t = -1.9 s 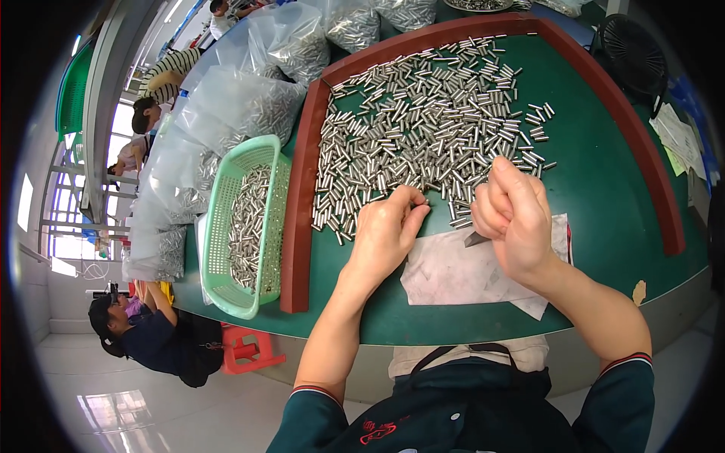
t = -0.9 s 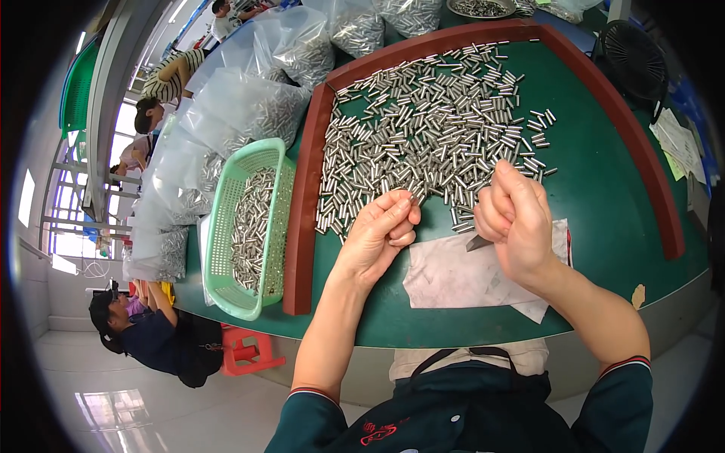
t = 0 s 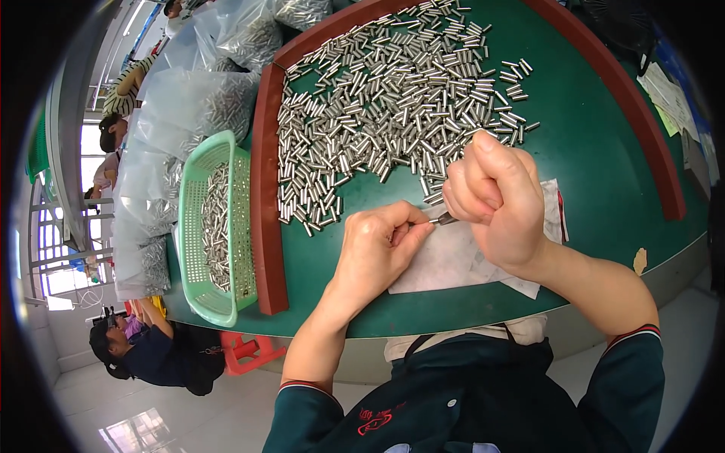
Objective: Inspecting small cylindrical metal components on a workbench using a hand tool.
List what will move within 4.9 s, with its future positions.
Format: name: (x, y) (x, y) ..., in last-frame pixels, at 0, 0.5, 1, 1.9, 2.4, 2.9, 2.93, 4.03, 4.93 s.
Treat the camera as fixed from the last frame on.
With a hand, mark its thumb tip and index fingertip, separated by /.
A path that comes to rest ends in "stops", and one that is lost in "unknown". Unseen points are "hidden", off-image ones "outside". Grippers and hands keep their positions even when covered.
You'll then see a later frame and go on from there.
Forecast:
small steel cylinder: (434, 222) (434, 221) (433, 222) (383, 190) (359, 190) hidden hidden hidden hidden
left hand: (421, 228)/(415, 226) (421, 228)/(415, 226) (423, 229)/(414, 228) (370, 187)/(380, 186) (330, 166)/(369, 174) (374, 187)/(380, 165) (375, 188)/(380, 166) (361, 178)/(368, 176) (371, 185)/(380, 177)
right hand: (481, 132)/(499, 199) (481, 128)/(500, 199) (475, 148)/(486, 221) (472, 130)/(494, 193) (470, 124)/(498, 190) (473, 122)/(498, 187) (474, 122)/(498, 186) (475, 118)/(497, 177) unknown

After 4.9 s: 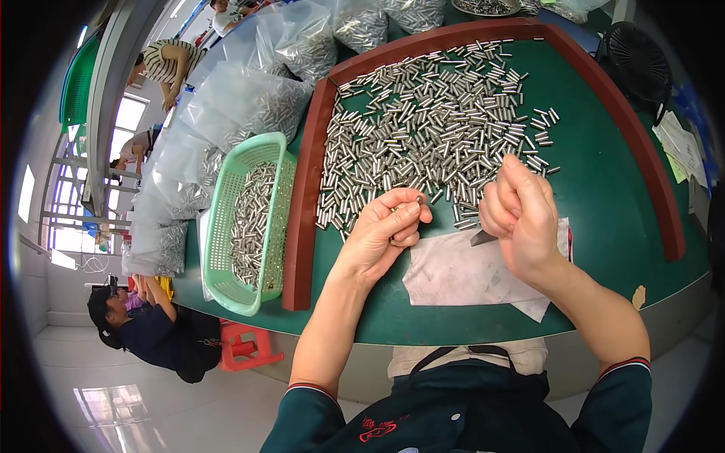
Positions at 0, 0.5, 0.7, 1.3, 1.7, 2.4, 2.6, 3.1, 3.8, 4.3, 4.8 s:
small steel cylinder: (421, 200) (421, 206) (422, 211) (459, 251) (461, 250) (461, 250) (461, 250) (461, 250) (417, 211) hidden hidden
left hand: (411, 206)/(419, 200) (415, 212)/(418, 201) (417, 216)/(419, 207) (455, 256)/(453, 248) (450, 255)/(445, 252) (451, 255)/(444, 254) (450, 255)/(443, 254) (451, 255)/(444, 254) (407, 206)/(422, 200) (429, 200)/(423, 199) (405, 186)/(409, 194)

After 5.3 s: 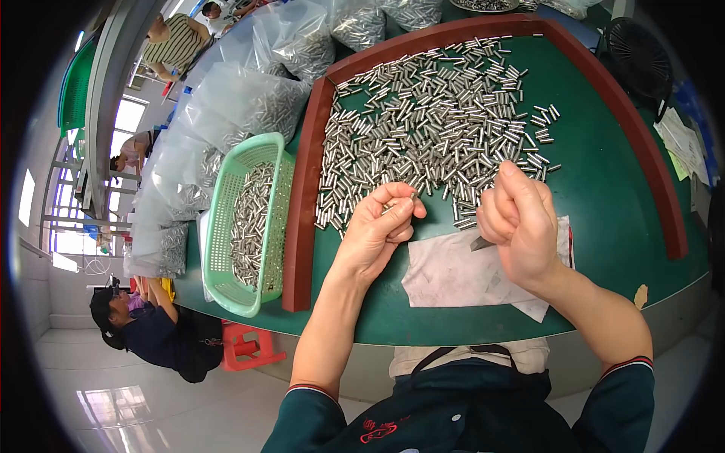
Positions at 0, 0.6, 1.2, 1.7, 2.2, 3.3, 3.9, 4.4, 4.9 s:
flat metal scraper blade: (483, 244) (484, 242) hidden hidden (467, 249) hidden (475, 250) stops
small steel cylinder: (413, 197) (445, 232) (450, 251) (455, 251) (456, 250) hidden hidden hidden hidden
small steel cylinder: hidden hidden hidden hidden hidden hidden (430, 194) (415, 206) (413, 209)
left hand: (404, 201)/(409, 193) (438, 226)/(441, 231) (447, 258)/(439, 249) (447, 256)/(436, 255) (448, 254)/(438, 256) (395, 190)/(405, 206) (422, 202)/(416, 202) (404, 205)/(413, 201) (402, 202)/(416, 203)

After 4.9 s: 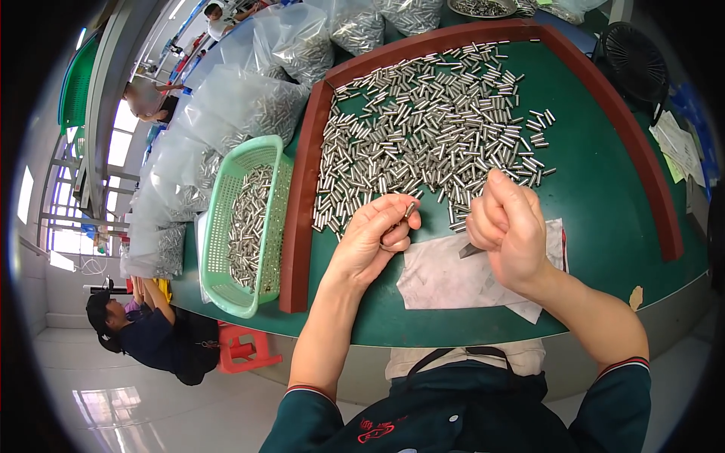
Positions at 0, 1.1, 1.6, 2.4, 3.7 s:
small steel cylinder: (409, 211) (448, 251) (448, 250) (431, 227) hidden
left hand: (399, 204)/(412, 205) (441, 255)/(432, 251) (440, 256)/(431, 252) (426, 232)/(422, 235) (340, 190)/(331, 182)

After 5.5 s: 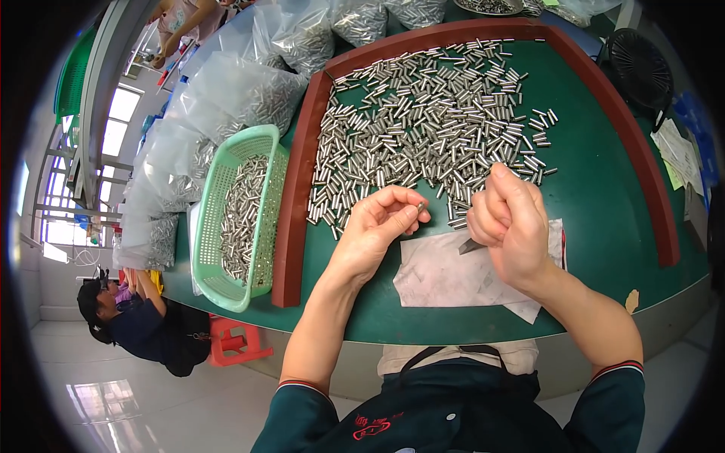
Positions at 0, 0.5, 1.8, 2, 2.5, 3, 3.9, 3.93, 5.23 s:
small steel cylinder: hidden hidden (411, 199) (411, 199) (449, 250) (452, 251) (450, 250) (451, 250) hidden
left hand: (413, 207)/(419, 203) (396, 193)/(397, 199) (402, 199)/(412, 197) (402, 199)/(415, 197) (441, 258)/(437, 251) (442, 257)/(433, 253) (444, 256)/(435, 254) (443, 255)/(434, 253) (390, 194)/(388, 186)

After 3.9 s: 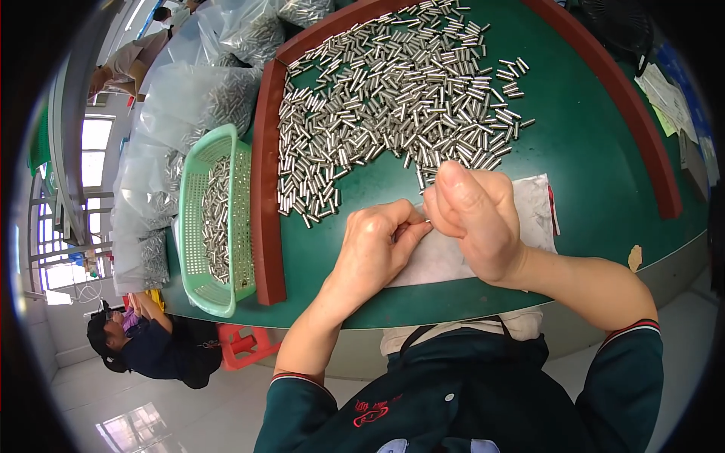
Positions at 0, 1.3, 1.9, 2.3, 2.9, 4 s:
small steel cylinder: hidden hidden (418, 216) (398, 201) (377, 183) hidden
left hand: (420, 228)/(409, 228) (356, 172)/(352, 164) (413, 221)/(407, 215) (393, 204)/(393, 204) (368, 180)/(386, 175) (385, 168)/(377, 166)
right hand: (447, 163)/(446, 223) (461, 129)/(487, 188) stops

